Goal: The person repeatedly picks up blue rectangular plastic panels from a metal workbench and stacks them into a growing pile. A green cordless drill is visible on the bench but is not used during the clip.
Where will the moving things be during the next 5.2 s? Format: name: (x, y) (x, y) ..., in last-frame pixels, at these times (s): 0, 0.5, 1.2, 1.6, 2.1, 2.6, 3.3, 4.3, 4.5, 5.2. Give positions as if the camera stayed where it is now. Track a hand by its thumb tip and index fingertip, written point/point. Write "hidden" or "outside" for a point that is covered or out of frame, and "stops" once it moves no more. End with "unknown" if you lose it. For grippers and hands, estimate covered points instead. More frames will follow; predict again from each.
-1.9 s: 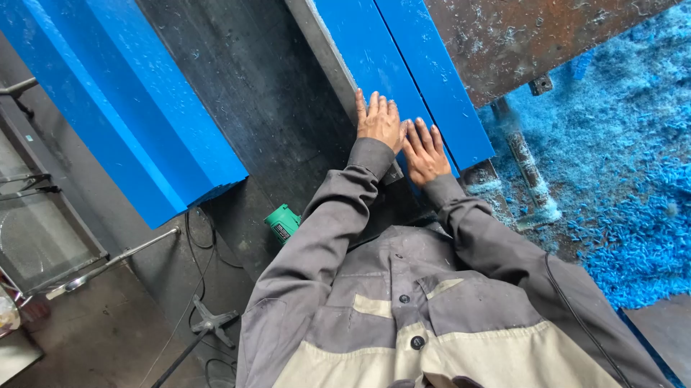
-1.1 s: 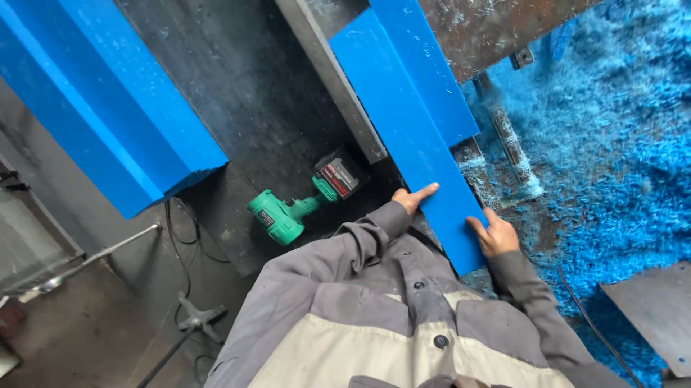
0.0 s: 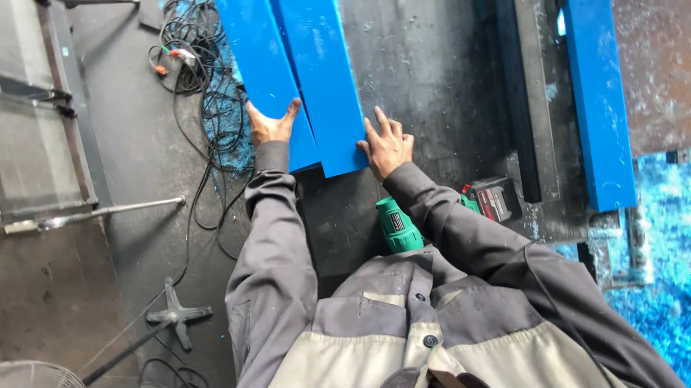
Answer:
blue plastic panel: (318, 59) (333, 1) (333, 1) (333, 1) (333, 1) (333, 1) (305, 51) outside outside outside
narrow blue plastic strip: (599, 86) (599, 86) (624, 108) outside outside hidden hidden hidden hidden hidden
stack of blue plastic panels: (270, 75) (309, 7) (318, 7) (318, 7) (318, 7) (318, 7) (288, 64) (337, 1) (344, 2) outside
left hand: (301, 100)/(250, 100) (307, 97)/(263, 88) (342, 100)/(292, 93) (334, 91)/(287, 91) (333, 91)/(288, 92) (339, 98)/(296, 93) (298, 116)/(311, 139) (284, 40)/(293, 30) (278, 49)/(288, 48) (276, 53)/(279, 40)
right hand: (358, 141)/(364, 121) (499, 138)/(501, 116) (613, 225)/(646, 209) (668, 318)/(673, 311) outside (655, 221)/(665, 222) (497, 172)/(500, 154) outside outside (402, 58)/(396, 42)

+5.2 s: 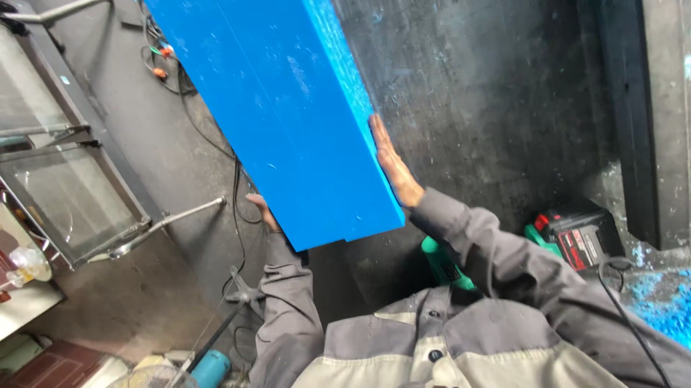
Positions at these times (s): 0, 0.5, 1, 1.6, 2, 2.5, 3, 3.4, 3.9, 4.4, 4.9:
blue plastic panel: (302, 97) (301, 112) (308, 58) stops
stack of blue plastic panels: (279, 108) (280, 121) (303, 78) stops
left hand: (228, 142)/(228, 121) (237, 164)/(224, 153) (287, 211)/(308, 182) (344, 166)/(328, 158) (306, 126)/(275, 127) (298, 124)/(269, 122) (294, 125)/(267, 122) stops
right hand: (378, 152)/(370, 121) (367, 127)/(362, 92) (416, 181)/(402, 154) (572, 198)/(576, 190) (570, 194)/(569, 187) (571, 204)/(569, 201) (569, 199)/(568, 198) stops

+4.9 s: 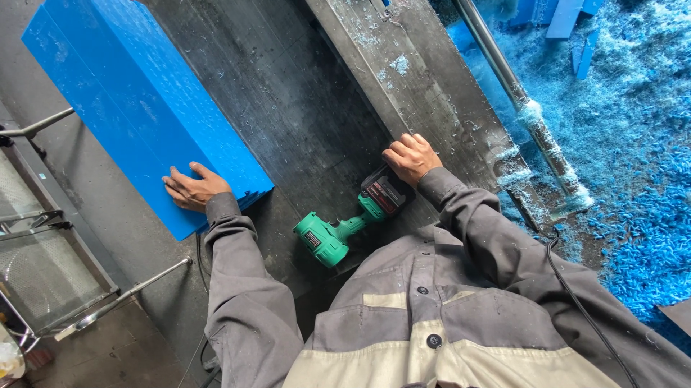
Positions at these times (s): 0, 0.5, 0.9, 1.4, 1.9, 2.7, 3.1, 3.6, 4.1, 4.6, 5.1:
left hand: (190, 165)/(173, 168) (192, 166)/(174, 169) (192, 167)/(175, 169) (192, 166)/(175, 168) (192, 165)/(175, 168) (194, 164)/(176, 168) (203, 163)/(185, 166) (210, 164)/(188, 168) (204, 162)/(187, 165) (202, 165)/(185, 167) (199, 167)/(183, 167)
right hand: (384, 152)/(393, 156) (385, 151)/(394, 156) (385, 149)/(393, 154) (386, 154)/(395, 157) (386, 152)/(393, 155) (388, 148)/(396, 151) (394, 147)/(401, 150) (393, 151)/(402, 149) (389, 164)/(398, 158) stops

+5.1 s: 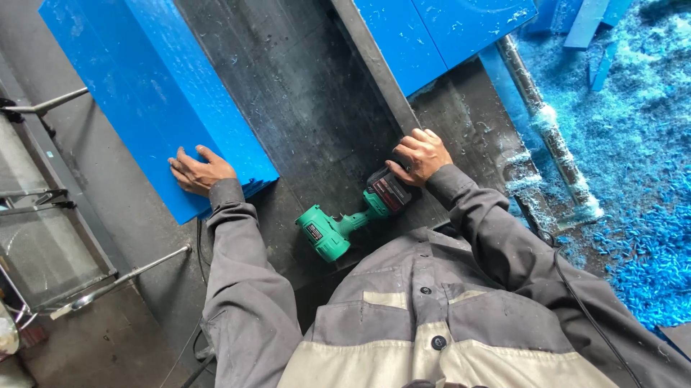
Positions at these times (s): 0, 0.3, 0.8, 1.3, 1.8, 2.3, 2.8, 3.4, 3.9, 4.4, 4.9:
blue plastic panel: (397, 39) (397, 39) (397, 39) (409, 43) (420, 63) (418, 74) (436, 100) (459, 130) (449, 151) (269, 116) (251, 106)
left hand: (198, 149)/(181, 148) (197, 149)/(182, 149) (196, 148)/(182, 148) (195, 147)/(181, 147) (201, 151)/(185, 151) (198, 151)/(183, 151) (193, 152)/(179, 152) (196, 149)/(182, 149) (208, 146)/(192, 148) (223, 150)/(199, 153) (228, 148)/(204, 153)
right hand: (386, 159)/(397, 153) (391, 155)/(400, 154) (394, 148)/(396, 146) (428, 84)/(420, 76) (430, 101)/(424, 84) (440, 125)/(429, 113) (446, 172)/(456, 148) (467, 206)/(488, 162) (503, 263)/(513, 204) (302, 137)/(300, 100) (293, 126)/(265, 105)

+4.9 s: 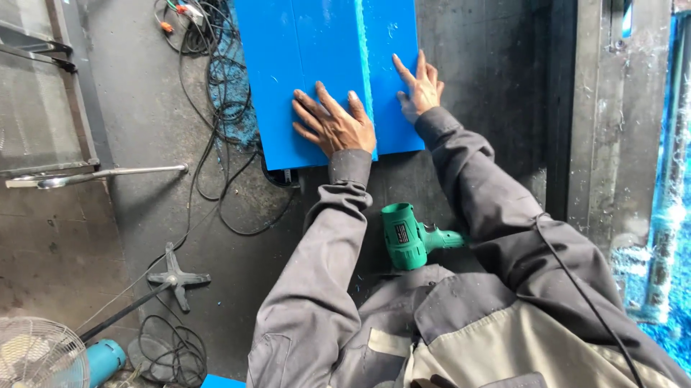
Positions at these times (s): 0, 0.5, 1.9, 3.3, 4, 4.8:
blue plastic panel: (392, 54) (414, 21) stops
left hand: (353, 94)/(319, 84) (347, 88)/(317, 79) (333, 81)/(313, 70) stops
right hand: (406, 96)/(394, 57) (513, 150)/(512, 135) (508, 163)/(524, 160) stops

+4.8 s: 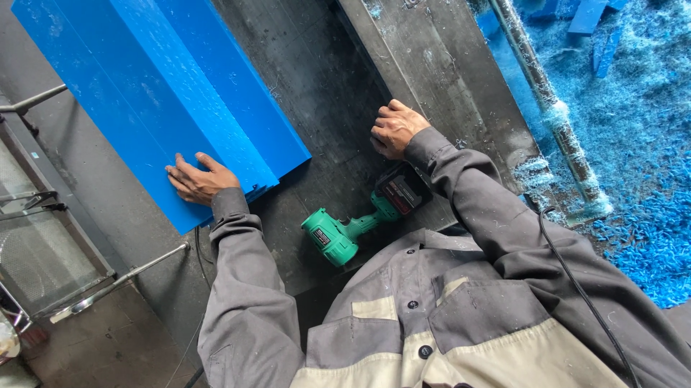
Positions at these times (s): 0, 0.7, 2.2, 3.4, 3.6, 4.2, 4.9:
right hand: (371, 140)/(383, 133) (372, 140)/(382, 133) (370, 140)/(382, 135) (371, 138)/(383, 132) (369, 139)/(381, 133) (405, 354)/(404, 309) (462, 176)/(470, 201)

